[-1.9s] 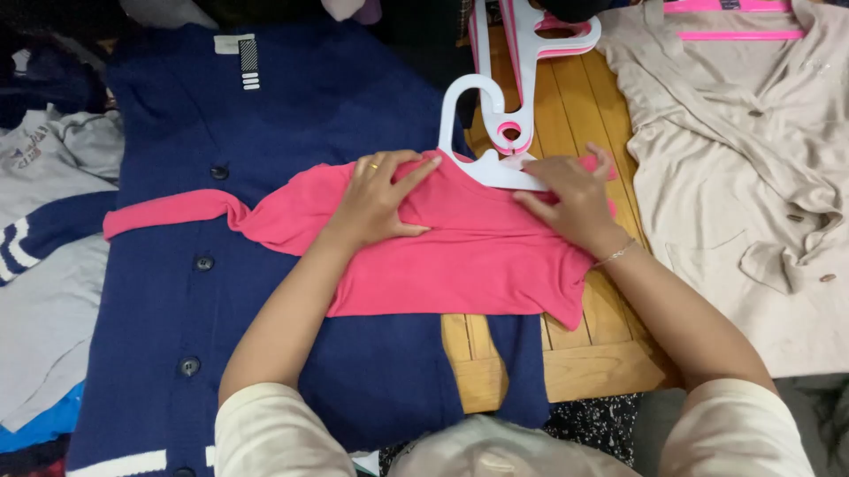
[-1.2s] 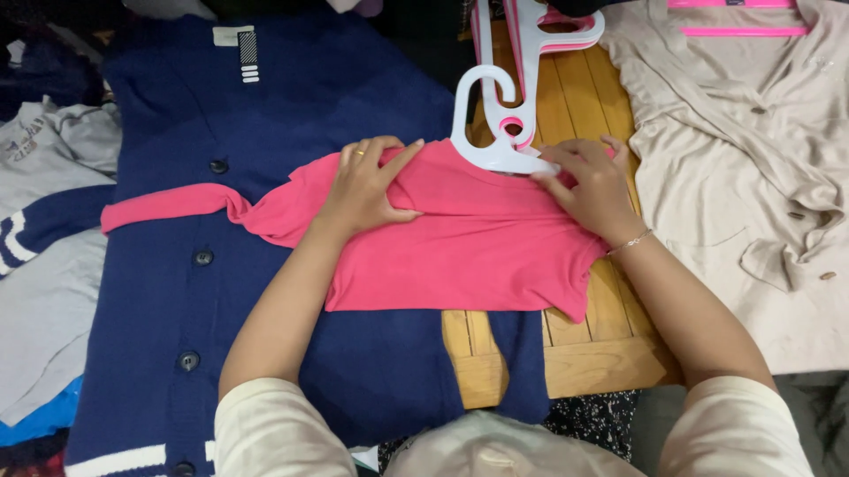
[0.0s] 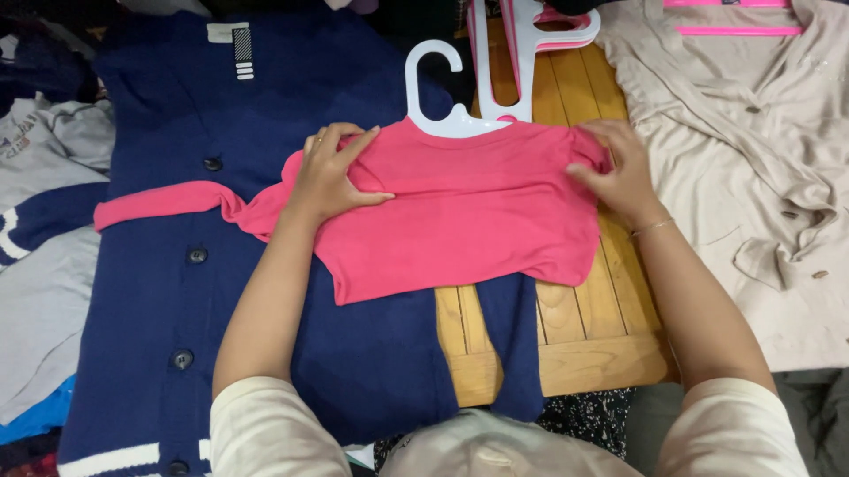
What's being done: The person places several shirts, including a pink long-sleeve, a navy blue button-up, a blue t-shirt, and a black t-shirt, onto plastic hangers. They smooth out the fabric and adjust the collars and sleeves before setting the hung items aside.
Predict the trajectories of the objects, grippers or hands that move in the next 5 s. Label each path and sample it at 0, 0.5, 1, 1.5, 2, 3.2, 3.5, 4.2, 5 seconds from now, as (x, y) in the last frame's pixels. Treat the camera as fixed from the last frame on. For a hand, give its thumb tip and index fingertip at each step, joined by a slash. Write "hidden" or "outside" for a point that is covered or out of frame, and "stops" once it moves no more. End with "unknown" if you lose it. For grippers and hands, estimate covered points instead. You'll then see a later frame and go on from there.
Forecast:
pink long-sleeve shirt: (454, 207) (460, 210) (462, 190) (462, 198) (460, 190) (461, 195) (464, 197) (473, 165) (527, 153)
white plastic hanger: (459, 122) (476, 125) (494, 110) (483, 115) (486, 112) (485, 117) (472, 115) (437, 69) (503, 55)
left hand: (388, 199)/(377, 130) (402, 197)/(395, 133) (384, 164)/(381, 163) (408, 174)/(404, 176) (369, 146)/(368, 145) (391, 183)/(377, 113) (386, 169)/(372, 127) (342, 133)/(331, 128) (393, 135)/(378, 125)
right hand: (563, 168)/(580, 124) (540, 194)/(559, 132) (547, 186)/(574, 127) (535, 193)/(557, 137) (538, 189)/(564, 133) (545, 190)/(573, 132) (544, 188)/(589, 108) (611, 185)/(600, 173) (629, 205)/(627, 145)

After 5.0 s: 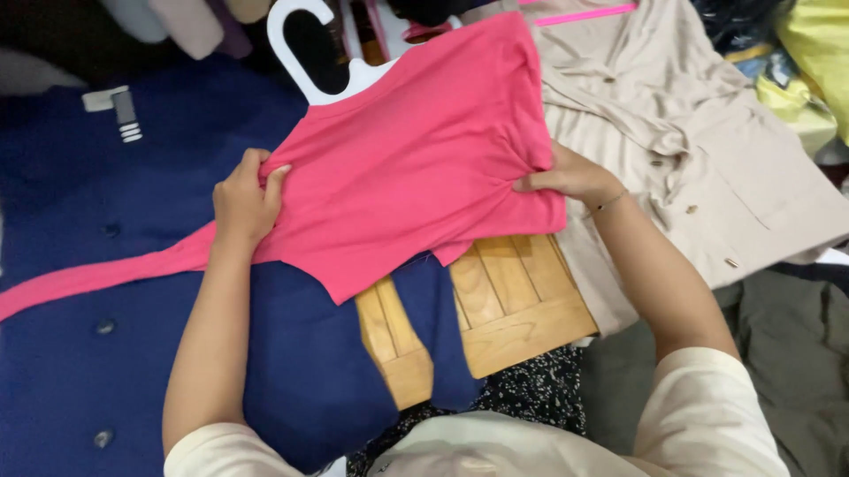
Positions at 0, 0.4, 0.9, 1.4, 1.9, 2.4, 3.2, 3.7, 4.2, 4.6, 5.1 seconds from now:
pink long-sleeve shirt: (411, 159) (549, 138) (673, 87) (631, 81) (602, 94) (600, 90) (596, 84) (609, 84) (636, 116) (641, 116) (652, 120)
white plastic hanger: (358, 77) (519, 37) outside outside outside outside outside outside outside hidden hidden
left hand: (286, 167)/(269, 162) (428, 121)/(416, 110) (567, 39)/(566, 15) (538, 23)/(536, 4) (533, 4)/outside (504, 2)/outside (579, 136)/(549, 142) (590, 167)/(587, 150) (645, 250)/(637, 238) (627, 235)/(628, 265) (432, 158)/(434, 146)
right hand: (507, 187)/(495, 135) (692, 172)/(685, 125) (848, 48)/outside outside (762, 100)/(779, 88) (741, 101)/(754, 82) (721, 126)/(732, 146) (776, 167)/(796, 132) (837, 181)/outside (779, 175)/(780, 163) (588, 149)/(586, 136)

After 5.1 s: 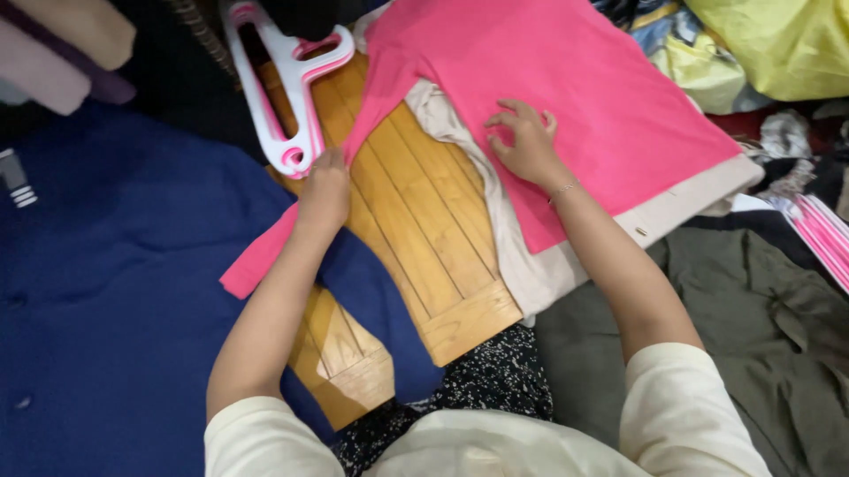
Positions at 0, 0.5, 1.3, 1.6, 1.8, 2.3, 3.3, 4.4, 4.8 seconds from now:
pink long-sleeve shirt: (557, 99) (549, 87) (545, 86) (356, 98) stops
navy button-up cardigan: (106, 298) (106, 298) (106, 298) (106, 298) (106, 298) (106, 298) (80, 360) (19, 422) (25, 435)
left hand: (343, 172)/(342, 160) (307, 187)/(307, 197) (510, 176)/(515, 153) (493, 191)/(499, 170) (461, 181)/(466, 152) (263, 193)/(262, 169) (124, 258)/(118, 238) (50, 266)/outside outside
right hand: (493, 140)/(488, 128) (478, 143)/(474, 133) (628, 83)/(620, 86) (534, 111)/(532, 102) (472, 128)/(467, 122) (300, 178)/(290, 171) (177, 133)/(179, 113) (157, 272)/(80, 213) (152, 262)/(122, 252)

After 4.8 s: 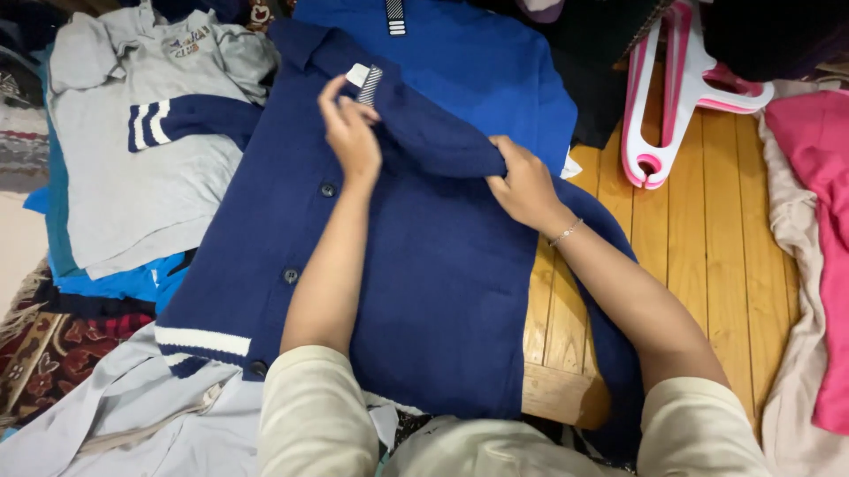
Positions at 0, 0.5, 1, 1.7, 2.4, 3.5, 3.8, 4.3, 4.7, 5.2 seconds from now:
navy button-up cardigan: (385, 245) (371, 254) (377, 251) (378, 252) (430, 265) (566, 273) (581, 270) (569, 255) (590, 245) (590, 245)
left hand: (343, 98)/(342, 79) (299, 83)/(286, 78) (352, 115)/(299, 83) (278, 126)/(277, 120) (404, 143)/(404, 133) (560, 146)/(542, 124) (554, 88)/(544, 70) (552, 96)/(566, 69) (561, 107)/(581, 94) (562, 105)/(581, 96)
right hand: (494, 171)/(482, 147) (466, 265)/(458, 241) (461, 285)/(451, 258) (480, 249)/(466, 219) (637, 258)/(636, 240) (758, 211)/(765, 181) outside (803, 184)/(814, 179) (761, 161)/(762, 152) (692, 136)/(697, 131)

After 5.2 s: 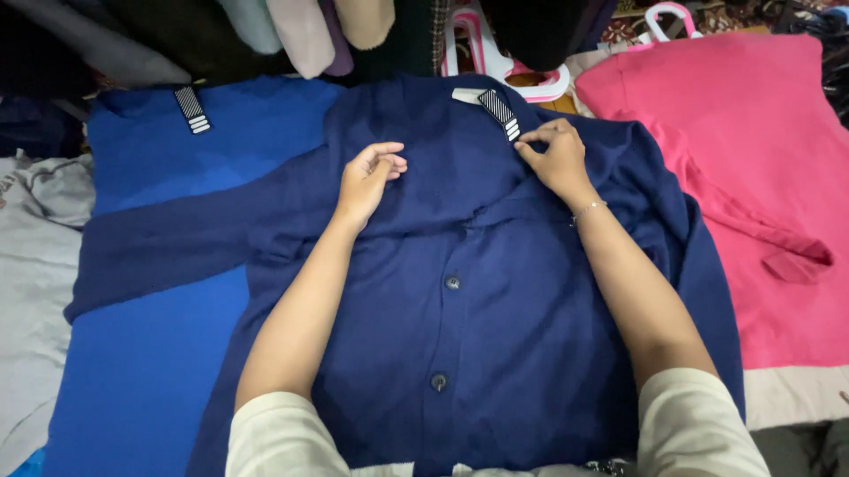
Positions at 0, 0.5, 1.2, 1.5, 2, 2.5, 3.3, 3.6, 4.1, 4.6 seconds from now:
white plastic hanger: (500, 69) (500, 69) (500, 69) (500, 69) (500, 69) (500, 69) (501, 92) (512, 90) stops
left hand: (388, 162)/(402, 147) (387, 160)/(400, 148) (388, 164)/(401, 152) (389, 163)/(403, 152) (391, 164)/(404, 152) (397, 169)/(404, 142) (415, 191)/(411, 176) (406, 188)/(421, 169) (412, 171)/(423, 162) (413, 174)/(424, 165)
right hand: (521, 146)/(524, 140) (535, 135)/(531, 133) (595, 120)/(584, 115) (586, 112)/(573, 103) (547, 139)/(553, 113) (540, 164)/(531, 162) (506, 174)/(490, 154) (513, 152)/(510, 152) (520, 154)/(524, 150) (519, 165)/(530, 168)

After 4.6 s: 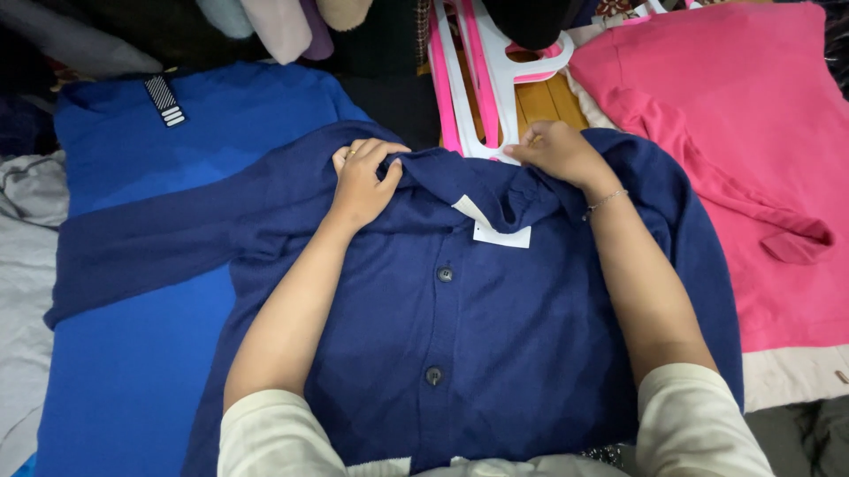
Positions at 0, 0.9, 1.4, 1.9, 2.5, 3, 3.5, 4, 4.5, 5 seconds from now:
white plastic hanger: (503, 73) (548, 78) (559, 92) (576, 118) (518, 116) (434, 142) (464, 97) (446, 119) (434, 131) (401, 109)
left hand: (397, 162)/(409, 152) (382, 161)/(389, 156) (405, 153)/(398, 118) (382, 146)/(392, 110) (402, 177)/(415, 100) (372, 162)/(359, 81) (378, 124)/(390, 88) (368, 203)/(352, 94) (391, 194)/(384, 99) (396, 177)/(358, 87)
right hand: (508, 149)/(520, 152) (578, 108)/(615, 75) (604, 156)/(618, 99) (646, 187)/(638, 99) (575, 185)/(569, 95) (489, 204)/(474, 122) (499, 173)/(515, 87) (501, 182)/(501, 96) (483, 196)/(475, 115) (499, 149)/(534, 144)

